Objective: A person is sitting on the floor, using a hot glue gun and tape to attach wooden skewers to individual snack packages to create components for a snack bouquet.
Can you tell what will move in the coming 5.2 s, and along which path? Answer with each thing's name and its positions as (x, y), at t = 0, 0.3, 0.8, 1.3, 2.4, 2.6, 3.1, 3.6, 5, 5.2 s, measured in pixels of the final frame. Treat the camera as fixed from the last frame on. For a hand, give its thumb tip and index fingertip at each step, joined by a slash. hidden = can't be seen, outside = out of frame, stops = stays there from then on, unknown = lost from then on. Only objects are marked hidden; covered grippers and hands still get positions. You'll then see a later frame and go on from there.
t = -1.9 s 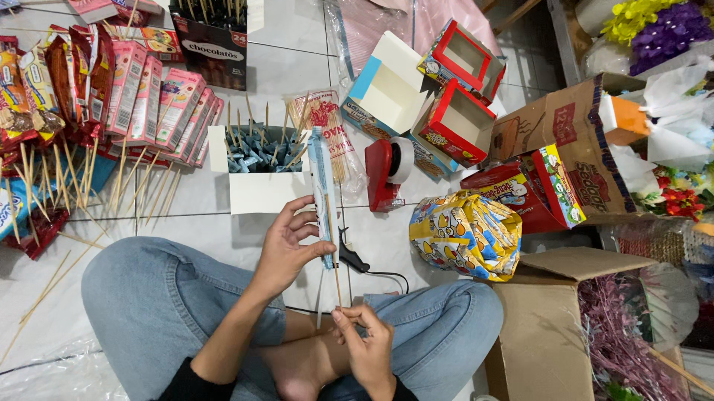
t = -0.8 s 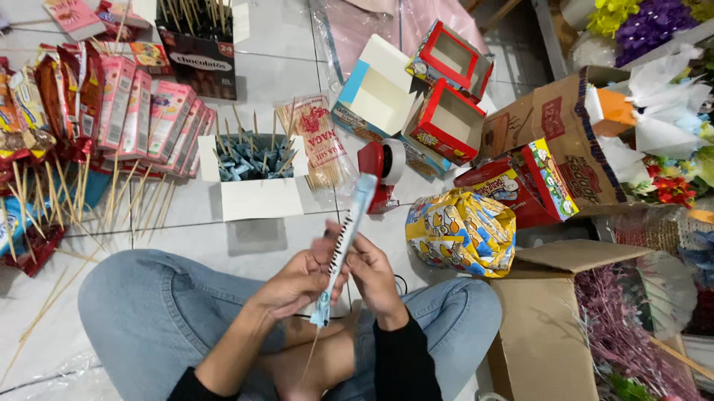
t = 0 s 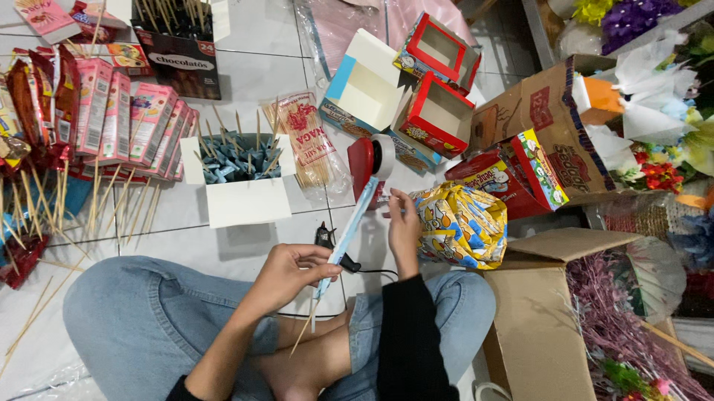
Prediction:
light blue wafer packet on a skewer: (347, 236) (340, 229) (336, 223) (339, 225) (344, 232) (346, 234) (347, 236) (346, 238) (351, 225) (350, 221)
left hand: (340, 272)/(339, 259) (335, 261)/(334, 251) (332, 257)/(330, 248) (333, 258)/(333, 248) (339, 262)/(336, 252) (339, 265)/(335, 254) (338, 267)/(333, 254) (335, 272)/(333, 258) (339, 271)/(342, 241) (338, 265)/(344, 239)
right hand: (395, 195)/(392, 191) (383, 194)/(383, 194) (389, 200)/(386, 203) (384, 207)/(396, 207) (349, 240)/(351, 239) (347, 239)/(348, 237) (351, 234)/(351, 233) (351, 232)/(354, 230) (393, 203)/(398, 196) (386, 194)/(388, 195)

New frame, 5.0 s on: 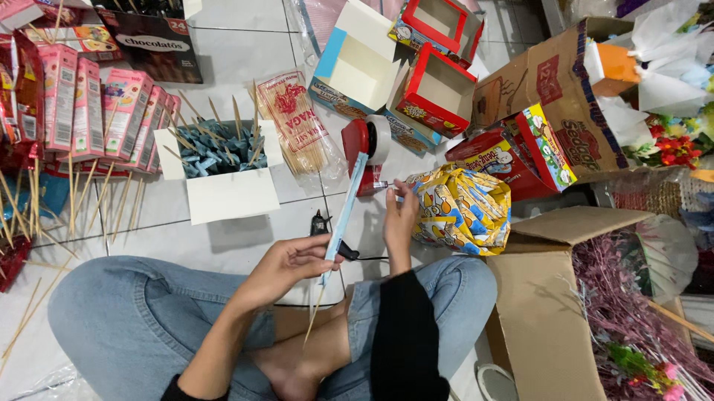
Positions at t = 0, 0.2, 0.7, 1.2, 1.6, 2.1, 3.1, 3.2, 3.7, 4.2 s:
light blue wafer packet on a skewer: (344, 217) (343, 213) (335, 205) (335, 206) (338, 207) (335, 208) (347, 215) (349, 214) (352, 226) (338, 217)
left hand: (332, 267)/(335, 235) (332, 261)/(337, 232) (328, 250)/(328, 232) (328, 252)/(328, 233) (333, 252)/(332, 234) (330, 255)/(329, 235) (338, 260)/(334, 239) (336, 260)/(333, 237) (333, 273)/(323, 240) (320, 264)/(304, 240)
right hand: (390, 191)/(395, 182) (383, 180)/(385, 180) (384, 187)/(385, 191) (382, 195)/(382, 199) (382, 193)/(385, 193) (371, 201)/(370, 199) (329, 246)/(342, 203) (331, 238)/(348, 198) (339, 258)/(386, 199) (339, 240)/(351, 216)

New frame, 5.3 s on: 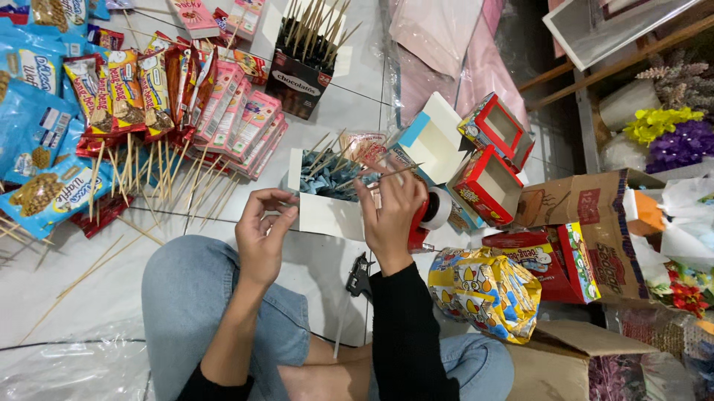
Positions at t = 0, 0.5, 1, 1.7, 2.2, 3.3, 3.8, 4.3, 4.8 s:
small bunch of light blue wafer packets: hidden hidden hidden hidden (319, 175) (398, 210) (356, 270) (332, 259) (332, 259)
light blue Chocolatos wafer packet: hidden hidden hidden hidden hidden hidden (319, 186) (316, 196) (300, 276)
left hand: (295, 207)/(287, 196) (300, 207)/(295, 197) (302, 207)/(296, 199) (315, 202)/(320, 181) (313, 206)/(312, 163) (314, 199)/(309, 189) (326, 195)/(309, 184) (323, 189)/(324, 188) (300, 277)/(294, 266)
right hand: (356, 180)/(363, 176) (366, 173)/(373, 174) (363, 168)/(373, 169) (339, 191)/(332, 184) (322, 194)/(330, 174) (436, 241)/(441, 237) (364, 269)/(361, 271) (348, 243)/(353, 254) (302, 285)/(300, 269)

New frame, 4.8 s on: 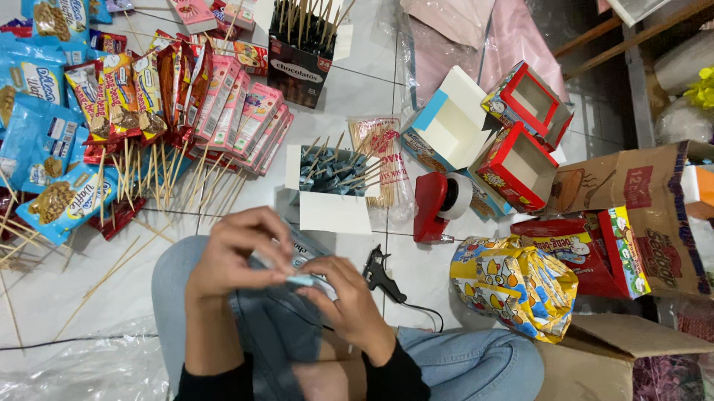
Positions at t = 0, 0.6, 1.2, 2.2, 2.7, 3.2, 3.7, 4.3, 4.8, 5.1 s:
white open snack box: (334, 192) (333, 195) (333, 201) (334, 192) (331, 193) (333, 198) (333, 195) (331, 173) (321, 184) (321, 184)
light blue Chocolatos wafer packet: (299, 278) (304, 241) (304, 241) (304, 241) (304, 241) (304, 241) (304, 241) (309, 242) (395, 270) (422, 287)
left hand: (295, 282)/(289, 270) (312, 169)/(314, 165) (319, 182)/(310, 183) (315, 190)/(311, 183) (324, 205)/(297, 157) (323, 210)/(312, 154) (315, 219)/(293, 137) (301, 184)/(294, 152) (308, 232)/(285, 211) (358, 256)/(352, 235)
right hand: (303, 288)/(300, 270) (357, 255)/(366, 244) (347, 184)/(359, 170) (307, 216)/(360, 122) (308, 148)/(310, 153) (369, 126)/(356, 140) (453, 167)/(433, 139) (328, 259)/(330, 247) (393, 291)/(388, 280) (411, 298)/(399, 287)

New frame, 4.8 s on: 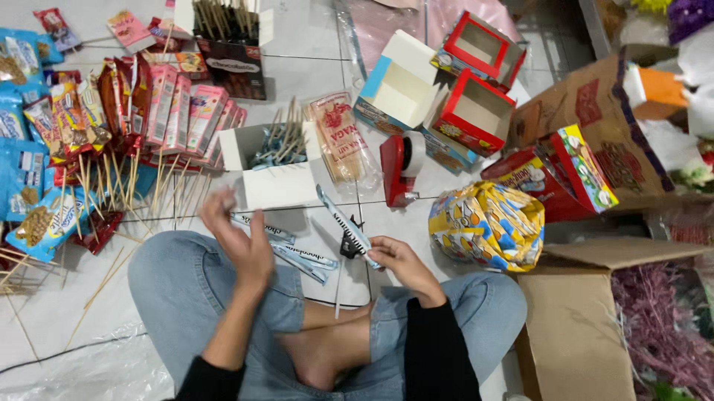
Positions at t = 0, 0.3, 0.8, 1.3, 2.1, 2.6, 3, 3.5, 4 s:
light blue Chocolatos wafer packet: (347, 227) (362, 234) (365, 241) (410, 244) (387, 248) (371, 237) (322, 222) (278, 236) (281, 250)
left hand: (256, 208)/(225, 191) (319, 224)/(313, 207) (334, 227)/(311, 212) (386, 251)/(391, 237) (376, 251)/(380, 230) (355, 248)/(357, 234) (338, 225)/(338, 218) (263, 215)/(274, 204) (255, 211)/(275, 236)
right hand: (368, 253)/(363, 245) (381, 255)/(371, 248) (390, 242)/(389, 248) (405, 255)/(413, 225) (394, 238)/(395, 238) (398, 220)/(396, 213) (338, 246)/(346, 224) (331, 255)/(329, 253) (322, 261)/(318, 256)

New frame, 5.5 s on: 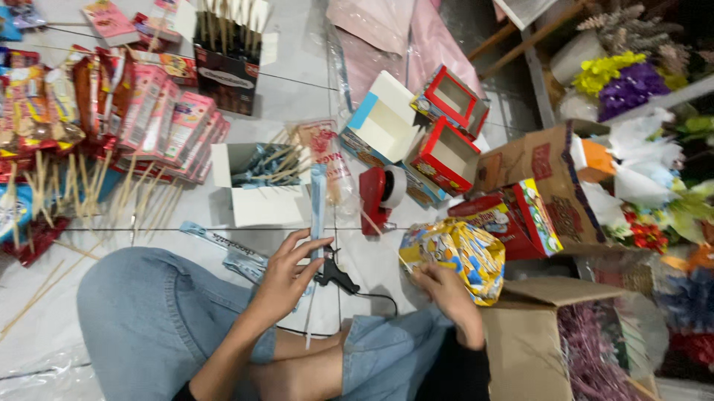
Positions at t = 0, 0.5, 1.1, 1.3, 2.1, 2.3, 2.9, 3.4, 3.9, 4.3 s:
light blue Chocolatos wafer packet: (318, 217) (323, 232) (328, 229) (330, 231) (343, 251) (337, 244) stops
wooden skewer: (387, 241) (339, 252) (337, 240) (337, 242) (354, 256) (353, 247) stops
black hot glue gun: (334, 273) (334, 273) (334, 273) (337, 272) (416, 252) (421, 252) (417, 251) (416, 252) (412, 253) (405, 256)
left hand: (320, 259)/(332, 240) (338, 270)/(339, 254) (335, 268)/(333, 251) (334, 264)/(332, 254) (337, 273)/(326, 269) (332, 268)/(316, 264) (332, 266)/(310, 256) stops
right hand: (413, 273)/(426, 288) (341, 306)/(338, 309) (344, 306)/(345, 264) (349, 282)/(341, 262) (395, 261)/(388, 279) (402, 257)/(392, 269) (399, 262)/(389, 260) (399, 263)/(390, 261) (395, 264)/(387, 266) (390, 265)/(385, 280)

